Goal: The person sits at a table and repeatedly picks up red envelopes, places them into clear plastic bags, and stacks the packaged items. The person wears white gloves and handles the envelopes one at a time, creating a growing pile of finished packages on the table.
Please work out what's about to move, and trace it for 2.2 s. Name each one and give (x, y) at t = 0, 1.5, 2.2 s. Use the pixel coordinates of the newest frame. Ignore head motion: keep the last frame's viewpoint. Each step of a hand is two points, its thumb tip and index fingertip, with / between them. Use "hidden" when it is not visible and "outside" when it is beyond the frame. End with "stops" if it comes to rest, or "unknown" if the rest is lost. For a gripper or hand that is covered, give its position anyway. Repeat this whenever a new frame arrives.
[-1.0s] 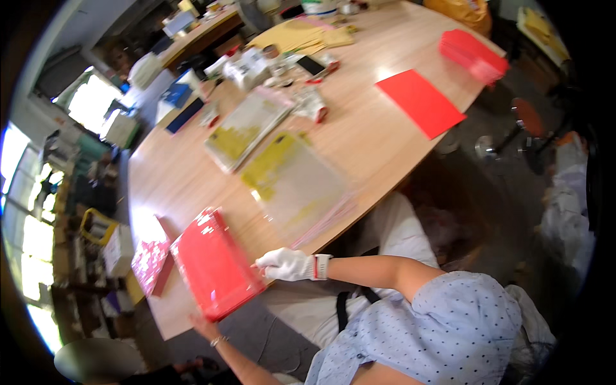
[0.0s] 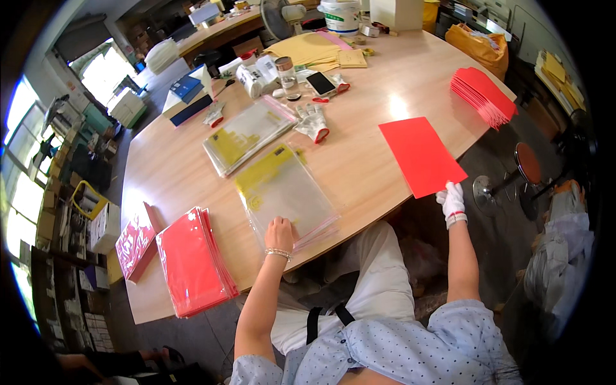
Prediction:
red envelope: (422, 156) (322, 250) (334, 254)
clear plastic bag with yellow print: (286, 196) (280, 199) (295, 209)
left hand: (288, 227)/(287, 226) (332, 267)/(339, 258) (353, 264)/(352, 259)
right hand: (448, 181)/(446, 179) (381, 269)/(378, 266) (391, 273)/(386, 271)

